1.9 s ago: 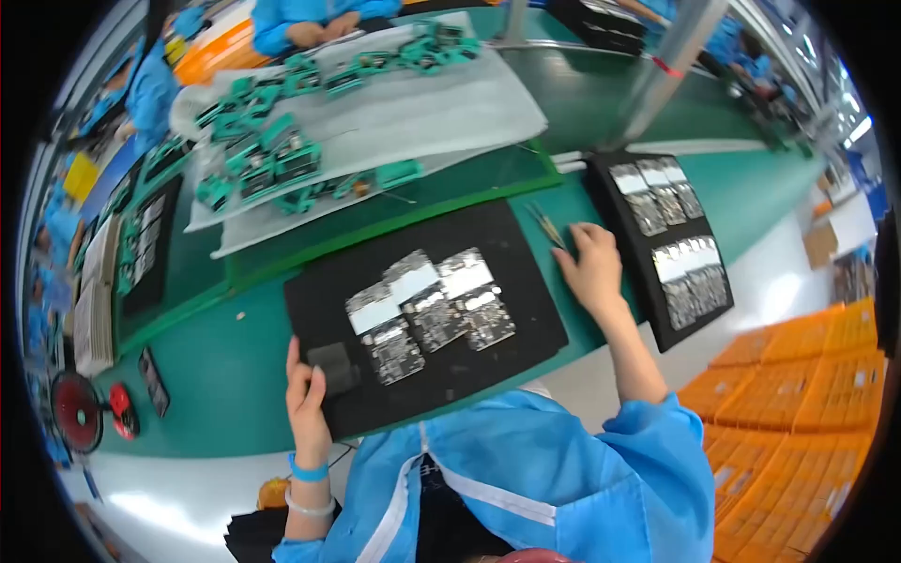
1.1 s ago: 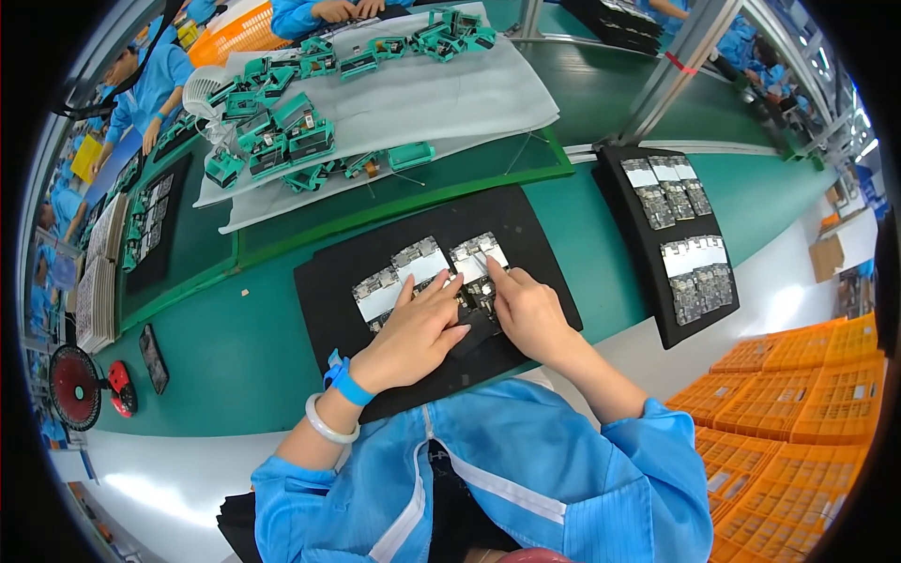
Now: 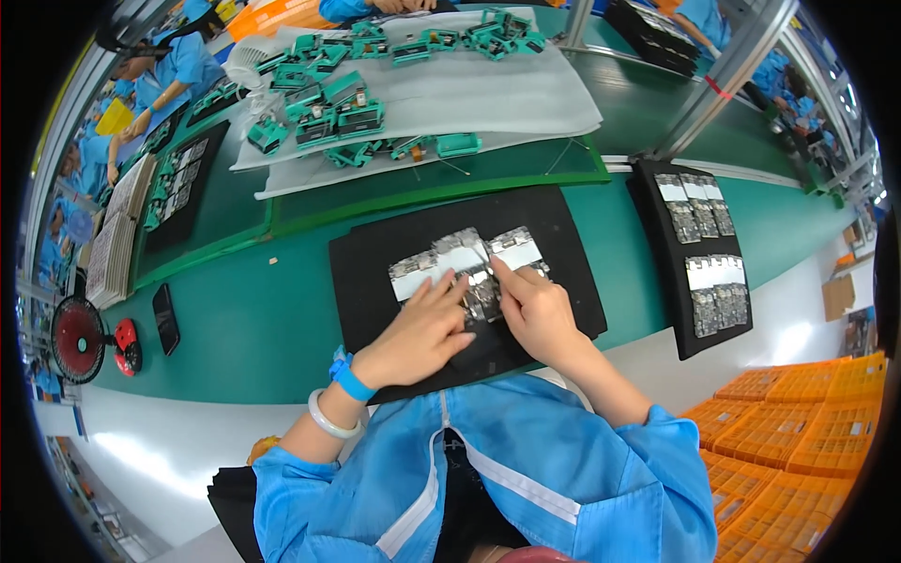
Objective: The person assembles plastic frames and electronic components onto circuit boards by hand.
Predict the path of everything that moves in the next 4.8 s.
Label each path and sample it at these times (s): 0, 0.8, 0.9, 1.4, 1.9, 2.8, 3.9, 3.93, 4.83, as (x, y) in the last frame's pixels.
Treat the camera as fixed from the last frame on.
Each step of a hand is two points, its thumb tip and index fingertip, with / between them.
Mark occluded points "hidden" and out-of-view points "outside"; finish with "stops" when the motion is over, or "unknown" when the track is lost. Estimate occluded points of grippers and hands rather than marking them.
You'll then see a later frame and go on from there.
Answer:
small black square pad: (473, 346) (461, 350) (462, 350) (417, 361) (414, 371) (414, 368) (430, 300) (441, 301) (454, 381)
metal tweezers: (489, 253) (470, 263) (468, 264) (430, 285) (415, 292) (499, 223) (605, 229) stops
circuit board with white label: (415, 281) (415, 281) (415, 281) (416, 306) (408, 304) (418, 313) (425, 317) (425, 317) (420, 311)
circuit board with white label: (469, 273) (464, 279) (462, 279) (461, 296) stops
green plastic frame assembly: (359, 118) (359, 118) (359, 118) (359, 118) (359, 118) (359, 118) (411, 212) (412, 231) (445, 206)
left hand: (468, 338)/(446, 336) (459, 341)/(439, 338) (456, 340)/(436, 337) (409, 355)/(388, 357) (411, 362)/(389, 365) (406, 364)/(384, 367) (411, 313)/(406, 297) (417, 313)/(412, 297) (451, 382)/(433, 379)
right hand: (508, 288)/(496, 258) (480, 298)/(471, 266) (479, 300)/(470, 269) (453, 313)/(438, 283) (436, 321)/(420, 292) (521, 258)/(518, 232) (418, 189)/(426, 199) (422, 202)/(430, 214) (449, 228)/(448, 210)

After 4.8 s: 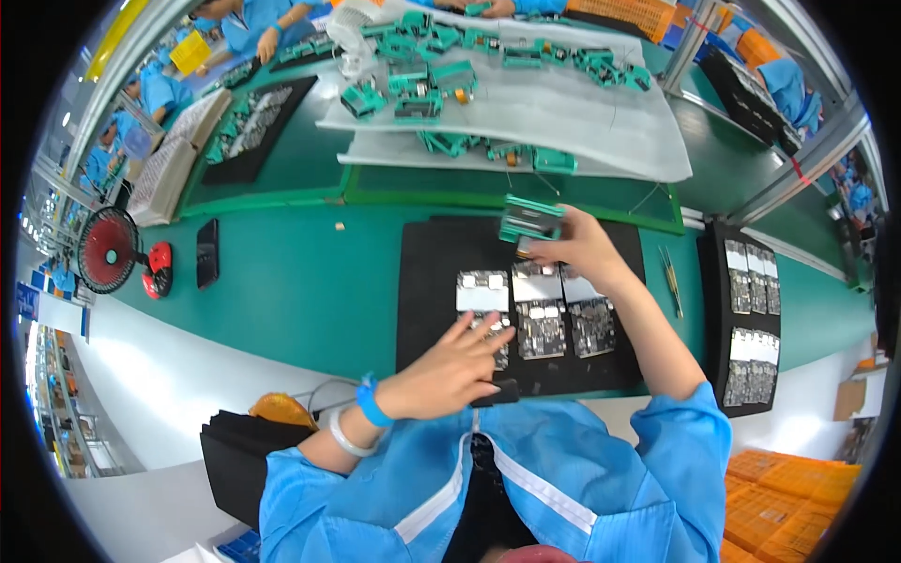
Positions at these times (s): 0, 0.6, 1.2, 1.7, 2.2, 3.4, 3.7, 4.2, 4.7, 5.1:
small black square pad: (497, 393) (466, 342) (481, 315) (487, 310) stops
green plastic frame assembly: (531, 221) (470, 261) (471, 261) (469, 268) stops
left hand: (493, 393)/(477, 385) (447, 349)/(446, 343) (462, 332)/(464, 321) (474, 319)/(471, 318) stops
right hand: (532, 245)/(533, 225) (479, 278)/(482, 258) (479, 279)/(482, 258) (486, 284)/(482, 262) (484, 282)/(482, 263) (474, 277)/(477, 254) stops

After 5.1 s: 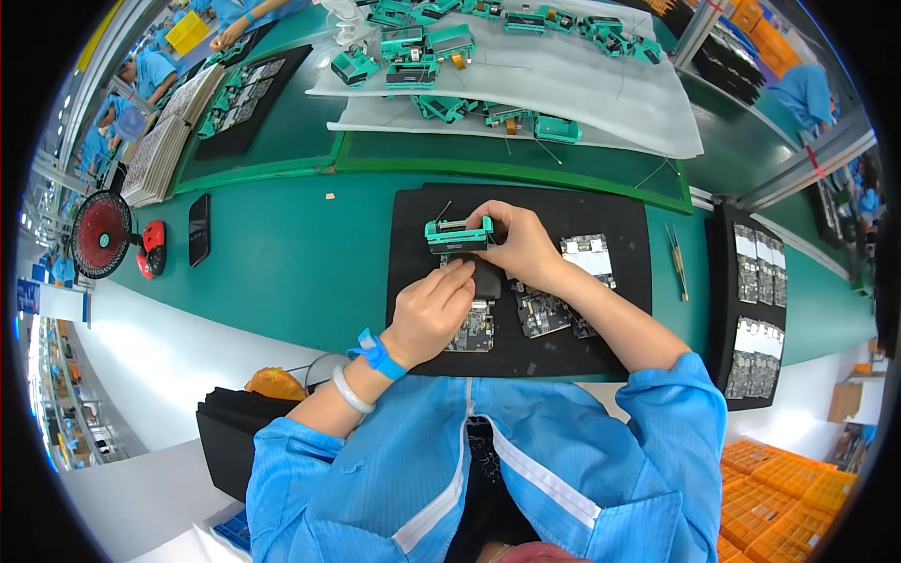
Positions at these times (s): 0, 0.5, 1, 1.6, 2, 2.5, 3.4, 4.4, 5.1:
small black square pad: (484, 281) (483, 281) (483, 281) (479, 280) (483, 280) (467, 209) (541, 367) (536, 279) (541, 279)
circuit board with white label: (470, 305) (472, 303) (472, 303) (468, 310) (475, 286) stops
green plastic frame assembly: (449, 39) (449, 39) (449, 39) (449, 39) (456, 45) (554, 194) (593, 208) (531, 223) (530, 230)
left hand: (468, 291)/(466, 285) (466, 285)/(461, 293) (464, 293)/(464, 289) (462, 297)/(464, 290) (467, 300)/(468, 288) (449, 215)/(468, 190) (532, 368)/(514, 356) (509, 293)/(517, 282) (522, 287)/(523, 281)
right hand: (471, 249)/(472, 229) (470, 250)/(471, 229) (472, 250)/(470, 229) (475, 180)/(475, 129) (475, 51)/(472, 50) (564, 227)/(559, 205) (582, 231)/(587, 205) (533, 241)/(544, 224) (531, 242)/(539, 221)

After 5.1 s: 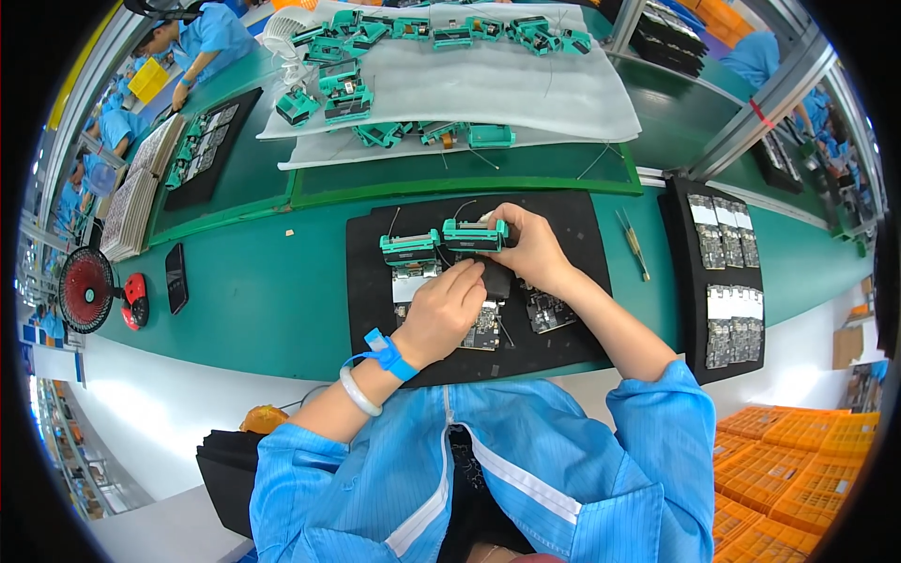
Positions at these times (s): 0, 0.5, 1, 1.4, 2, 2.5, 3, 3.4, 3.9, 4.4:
small black square pad: (493, 281) (501, 279) (491, 284) (491, 282) (537, 313) (574, 351) (541, 367) (546, 366) hidden hidden
circuit board with white label: (481, 310) (484, 306) (486, 308) (483, 284) stops
circuit board with white label: (545, 301) (545, 301) (545, 301) (545, 301) (545, 301) (539, 270) (540, 300) (542, 300) hidden hidden
green plastic frame assembly: (576, 42) (576, 42) (580, 42) (613, 35) (597, 288) (692, 213) (579, 231) (576, 236) (551, 239) (552, 233)
left hand: (476, 292)/(475, 287) (480, 293)/(482, 287) (474, 303)/(477, 292) (469, 299)/(474, 288) (519, 315)/(531, 292) (563, 350)/(547, 338) (531, 371)/(511, 361) (534, 370)/(513, 360) unknown
right hand: (481, 248)/(485, 227) (486, 251)/(492, 228) (582, 46)/(594, 35) (596, 49)/(606, 50) (576, 301)/(564, 222) (676, 231)/(671, 203) (577, 256)/(583, 220) (568, 262)/(575, 231) (548, 258)/(555, 231) (546, 255)/(556, 229)

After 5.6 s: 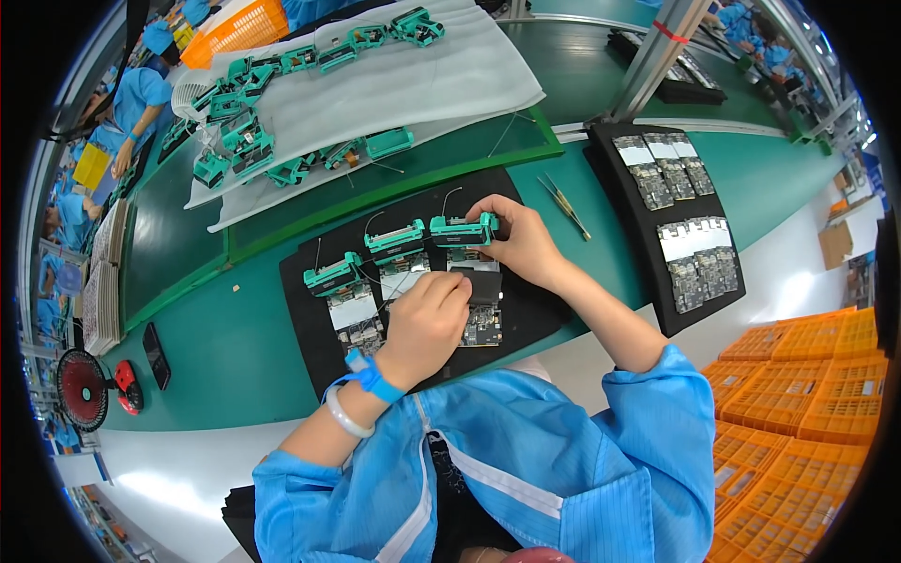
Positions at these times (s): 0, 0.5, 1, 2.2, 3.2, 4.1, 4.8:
small black square pad: (480, 287) (490, 280) (490, 280) (487, 278) (487, 276) (400, 277) (370, 215)
circuit board with white label: (476, 301) (479, 303) (479, 305) (478, 303) (476, 301) (469, 277) (469, 277)
green plastic frame assembly: (463, 232) (463, 232) (463, 234) (461, 233) (462, 222) (463, 203) (463, 203)
left hand: (459, 304)/(464, 288) (473, 292)/(476, 276) (474, 291)/(476, 280) (469, 288)/(474, 277) (469, 289)/(475, 276) (399, 299)/(396, 283) (369, 219)/(370, 191)
right hand: (477, 246)/(473, 219) (477, 242)/(473, 218) (476, 246)/(472, 222) (476, 244)/(469, 221) (474, 242)/(471, 200) (545, 262)/(560, 215) (598, 174)/(589, 152)

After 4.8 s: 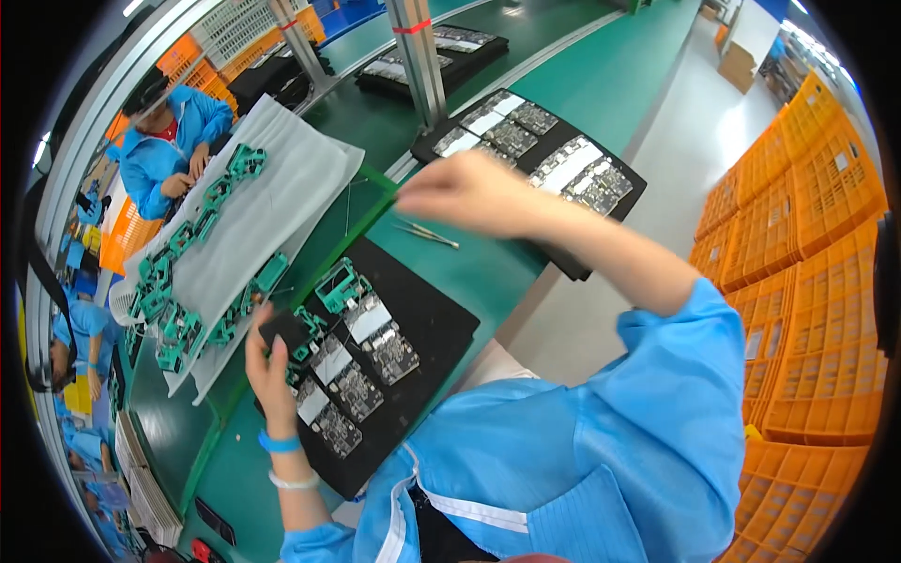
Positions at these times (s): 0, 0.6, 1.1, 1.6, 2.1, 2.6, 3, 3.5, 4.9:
small black square pad: (286, 334) (392, 371) (401, 384) (405, 372) (405, 367) (392, 357) (386, 343) (386, 343) (273, 363)
stack of black foam trays with circuit boards: (429, 61) (434, 64) (420, 72) (419, 74) (464, 41) (614, 42) (599, 117) (544, 142) (505, 163)
left hand: (285, 337)/(277, 315) (381, 375)/(380, 366) (387, 385)/(384, 379) (399, 373)/(396, 369) (399, 369)/(398, 361) (385, 357)/(387, 350) (376, 350)/(381, 348) (377, 350)/(382, 344) (280, 375)/(273, 364)
right hand: (409, 203)/(404, 183) (480, 54)/(485, 62) (450, 61)/(449, 66) (451, 57)/(443, 57) (490, 40)/(487, 38) (635, 50)/(631, 43) (613, 127)/(612, 109) (521, 157)/(521, 143) (319, 303)/(290, 281)

